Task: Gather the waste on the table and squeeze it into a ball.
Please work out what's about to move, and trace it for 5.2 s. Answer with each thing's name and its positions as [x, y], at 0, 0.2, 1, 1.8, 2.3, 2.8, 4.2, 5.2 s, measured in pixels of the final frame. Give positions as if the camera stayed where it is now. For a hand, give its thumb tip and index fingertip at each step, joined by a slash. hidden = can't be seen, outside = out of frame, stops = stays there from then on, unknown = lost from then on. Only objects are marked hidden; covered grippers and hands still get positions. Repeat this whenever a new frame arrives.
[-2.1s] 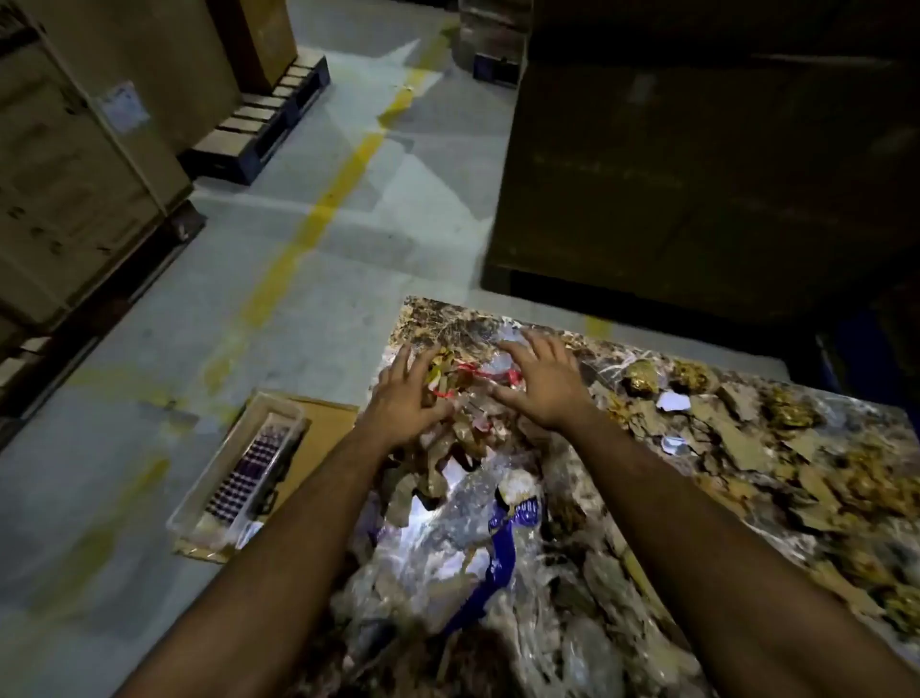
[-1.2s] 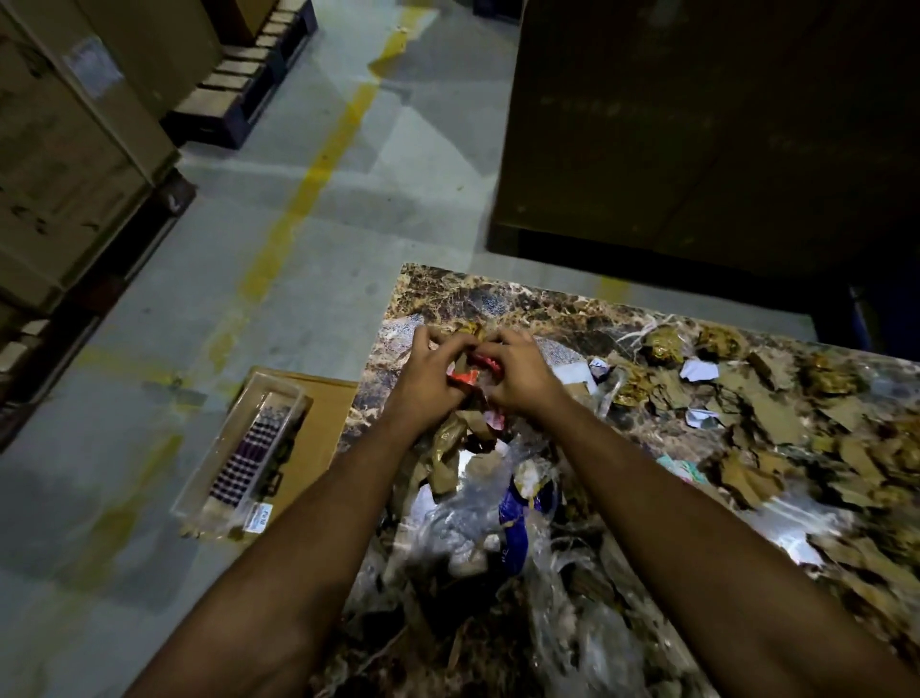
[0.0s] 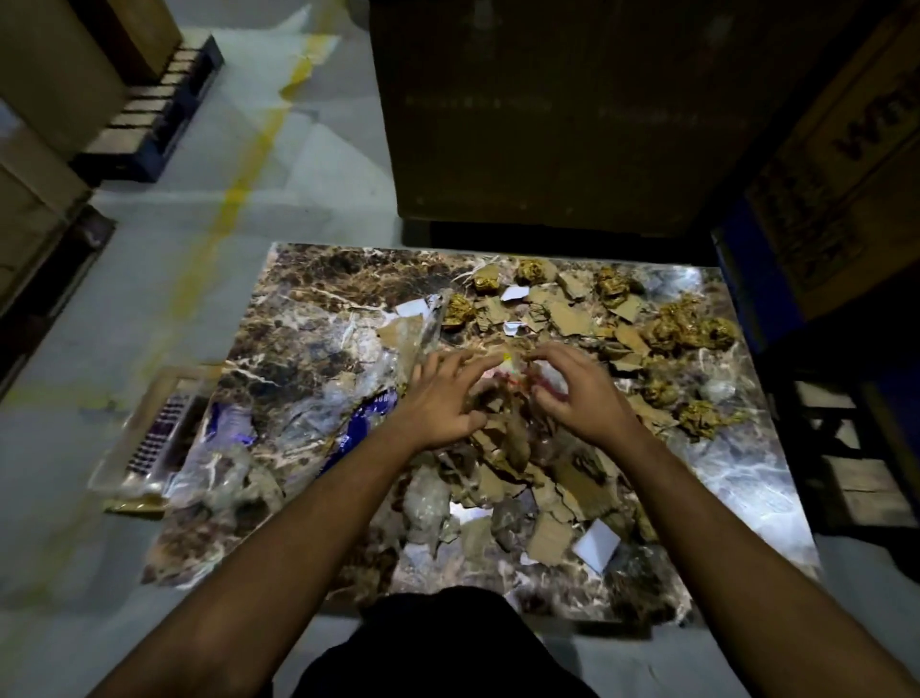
heap of cardboard, tape and plastic scraps: [553, 403] [537, 396] [508, 404] [508, 404] [557, 397] [559, 393] [562, 402] [562, 402]
red wrapper with crumpled scraps: [517, 377] [571, 385] [571, 385] [571, 385] hidden hidden hidden hidden
blue plastic wrapper: [362, 425] [354, 431] [323, 457] [398, 358] [532, 393] hidden [544, 389] [544, 389]
crumpled clear plastic wad: [427, 501] [427, 501] [427, 501] [427, 501] [427, 501] [427, 501] [427, 466] [510, 349]
left hand: [485, 416]/[497, 355] [426, 426]/[430, 368] [292, 497]/[279, 443] [367, 372]/[355, 338] [532, 395]/[530, 362] [525, 414]/[510, 372] [403, 507]/[399, 459] [500, 366]/[486, 318]
right hand: [534, 387]/[529, 355] [459, 393]/[452, 358] [314, 475]/[299, 417] [410, 373]/[404, 342] [549, 384]/[548, 377] [526, 407]/[526, 375] [419, 515]/[409, 463] [531, 395]/[533, 330]

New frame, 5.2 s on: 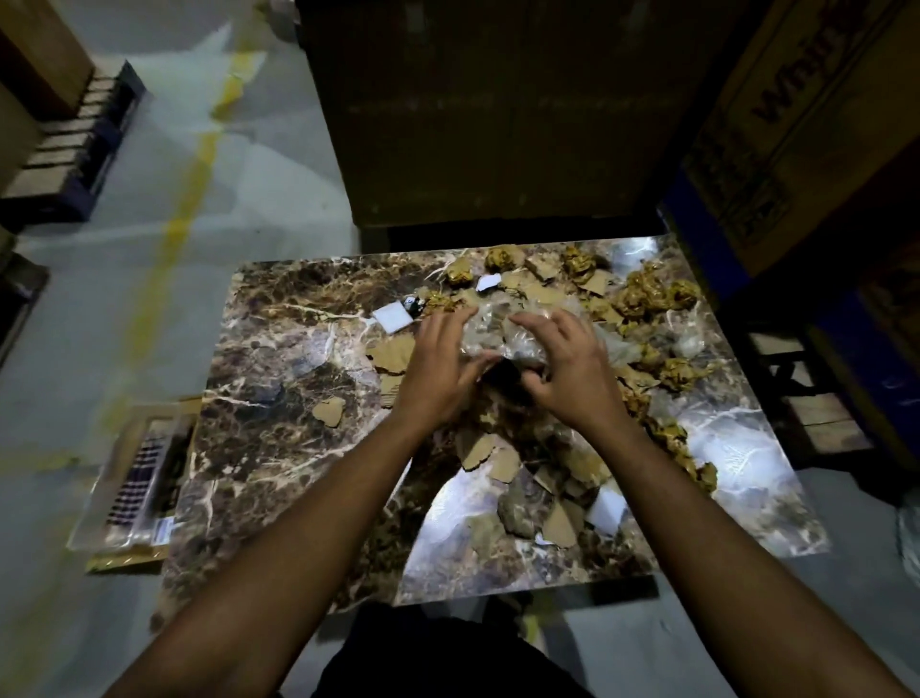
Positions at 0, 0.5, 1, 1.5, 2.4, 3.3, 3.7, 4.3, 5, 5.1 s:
heap of cardboard, tape and plastic scraps: [553, 374] [552, 368] [530, 374] [536, 375] [545, 374] [553, 365] [560, 362] [552, 354] stops
crumpled clear plastic wad: [500, 331] [507, 370] [500, 444] [500, 444] [500, 444] [500, 444] [500, 444] [500, 444] hidden hidden
white foam square: [607, 509] [607, 509] [607, 509] [607, 509] [576, 485] [627, 422] stops
left hand: [493, 349]/[472, 305] [509, 408]/[474, 360] [395, 400]/[368, 369] [414, 428]/[396, 392] [520, 533]/[526, 489] [563, 498]/[552, 484] [579, 501]/[566, 488] [567, 478]/[565, 473] [563, 405]/[523, 354] [568, 403]/[528, 353]
right hand: [525, 373]/[519, 310] [521, 378]/[520, 343] [533, 377]/[512, 326] [494, 551]/[488, 532] [557, 506]/[587, 478] [616, 479]/[642, 432] [661, 419]/[677, 376] [618, 385]/[626, 354] [626, 309]/[627, 281] [616, 308]/[617, 287]

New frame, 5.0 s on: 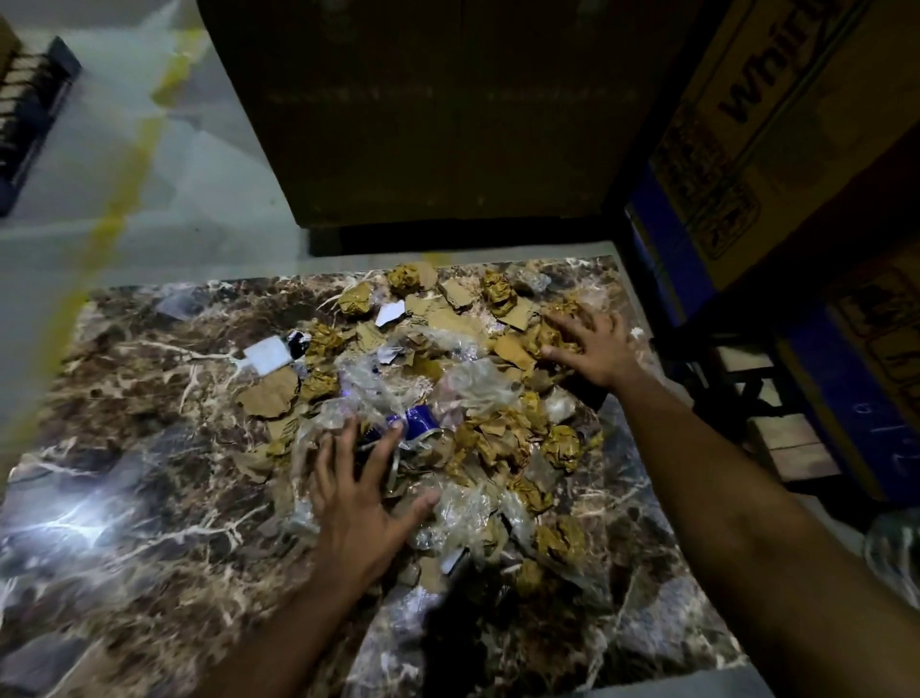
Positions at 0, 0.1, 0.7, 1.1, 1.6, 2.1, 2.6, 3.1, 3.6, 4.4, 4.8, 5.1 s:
heap of cardboard, tape and plastic scraps: [438, 417] [436, 419] [413, 424] [405, 418] [386, 417] [411, 416] [424, 415] [427, 418] [415, 428] [368, 430] [375, 445] [379, 445]
blue plastic wrapper: [410, 423] [410, 425] [404, 407] [403, 408] [389, 418] [374, 428] [374, 428] [374, 428] [374, 428] hidden hidden hidden
left hand: [434, 493]/[394, 422] [443, 490]/[402, 420] [432, 446]/[406, 401] [410, 427]/[399, 400] [373, 426]/[371, 395] [324, 378]/[319, 369] [423, 280]/[425, 244] [424, 302]/[422, 268] [416, 316]/[410, 300] [346, 423]/[357, 401] [360, 446]/[376, 424] [410, 449]/[406, 412]
right hand: [543, 352]/[551, 315] [529, 353]/[537, 322] [482, 374]/[484, 365] [442, 392]/[442, 333] [378, 453]/[375, 390] [471, 291]/[476, 275] [433, 321]/[446, 280] [426, 350]/[441, 302] [426, 350]/[437, 315] [384, 466]/[368, 395] [367, 462]/[368, 420] [401, 413]/[413, 379]

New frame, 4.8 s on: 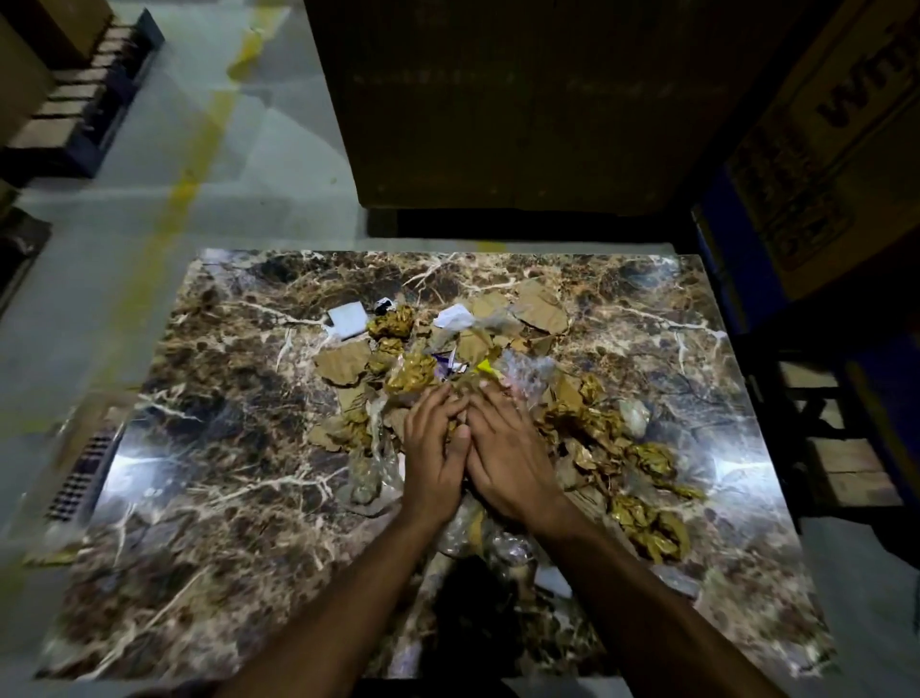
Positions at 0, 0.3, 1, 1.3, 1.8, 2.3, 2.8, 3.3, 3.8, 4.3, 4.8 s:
heap of cardboard, tape and plastic scraps: [474, 417] [477, 418] [503, 444] [491, 441] [479, 422] [463, 419] [480, 435] [482, 431] [474, 414] [469, 391] [467, 388]
left hand: [462, 417]/[469, 399] [507, 425]/[499, 390] [493, 438]/[489, 414] [493, 438]/[492, 415] [496, 432]/[487, 400] [501, 415]/[477, 369] [525, 434]/[503, 399] [527, 434]/[502, 399] [485, 452]/[498, 395] [494, 418]/[463, 385] [499, 428]/[472, 375]
right hand: [462, 434]/[460, 394] [501, 390]/[506, 360] [702, 548]/[706, 513] [638, 474]/[641, 440] [541, 406]/[538, 376] [488, 385]/[482, 361] [617, 417]/[600, 398] [645, 577]/[670, 523] [506, 498]/[557, 452] [517, 474]/[543, 393] [583, 279]/[579, 269]

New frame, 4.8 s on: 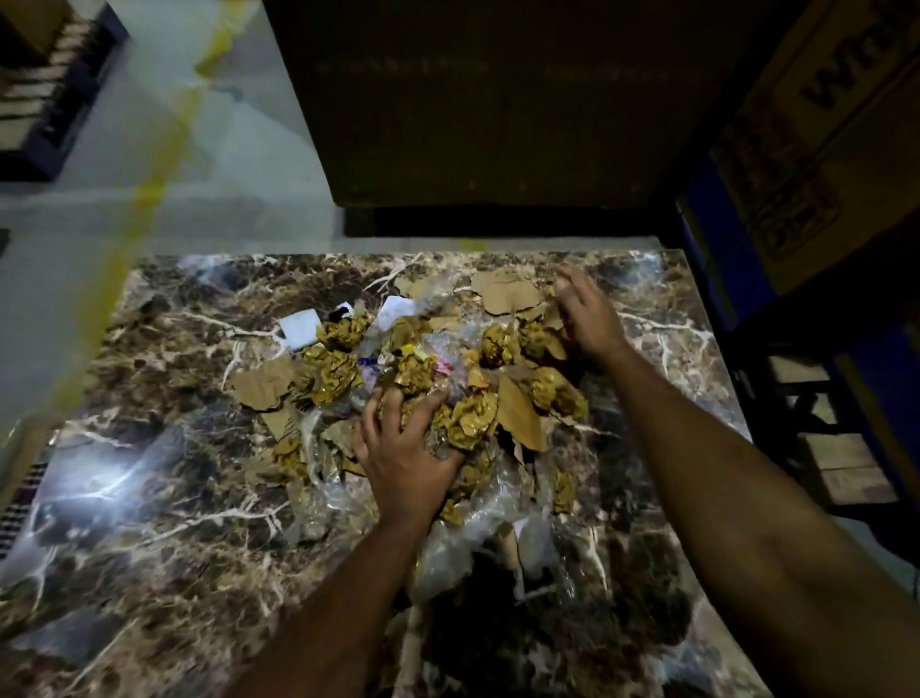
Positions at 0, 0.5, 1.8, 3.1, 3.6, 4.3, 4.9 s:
heap of cardboard, tape and plastic scraps: [431, 403] [418, 407] [417, 425] [416, 457] [417, 454] [416, 452] [427, 433]
left hand: [466, 446]/[435, 390] [459, 439]/[435, 380] [244, 336]/[241, 306] [284, 575]/[268, 528] [387, 618]/[299, 551] [395, 678]/[330, 552] [416, 398]/[400, 361]
right hand: [555, 280]/[553, 268] [484, 278]/[476, 308] [525, 286]/[511, 280] [561, 607]/[599, 560] [489, 638]/[538, 590] [518, 599]/[530, 572] [518, 393]/[534, 361]

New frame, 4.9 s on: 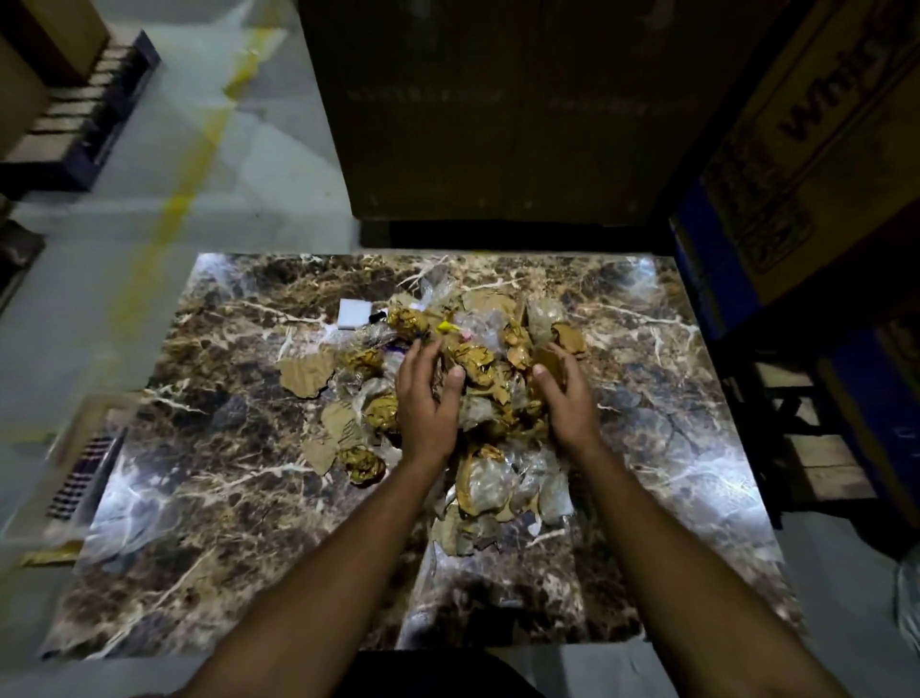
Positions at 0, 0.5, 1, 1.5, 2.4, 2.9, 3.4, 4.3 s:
heap of cardboard, tape and plastic scraps: [460, 396] [469, 386] [472, 381] [475, 380] [460, 372] [460, 375] [474, 404] [507, 364]
left hand: [455, 362]/[439, 336] [472, 366]/[467, 340] [477, 358]/[475, 329] [462, 340]/[469, 318] [454, 316]/[466, 307] [473, 328]/[493, 308] [443, 325]/[476, 307] [496, 406]/[475, 326]
right hand: [536, 362]/[548, 341] [496, 370]/[505, 341] [493, 354]/[495, 331] [472, 343]/[502, 308] [474, 327]/[485, 291] [472, 329]/[491, 299] [516, 337]/[534, 305] [562, 226]/[547, 222]

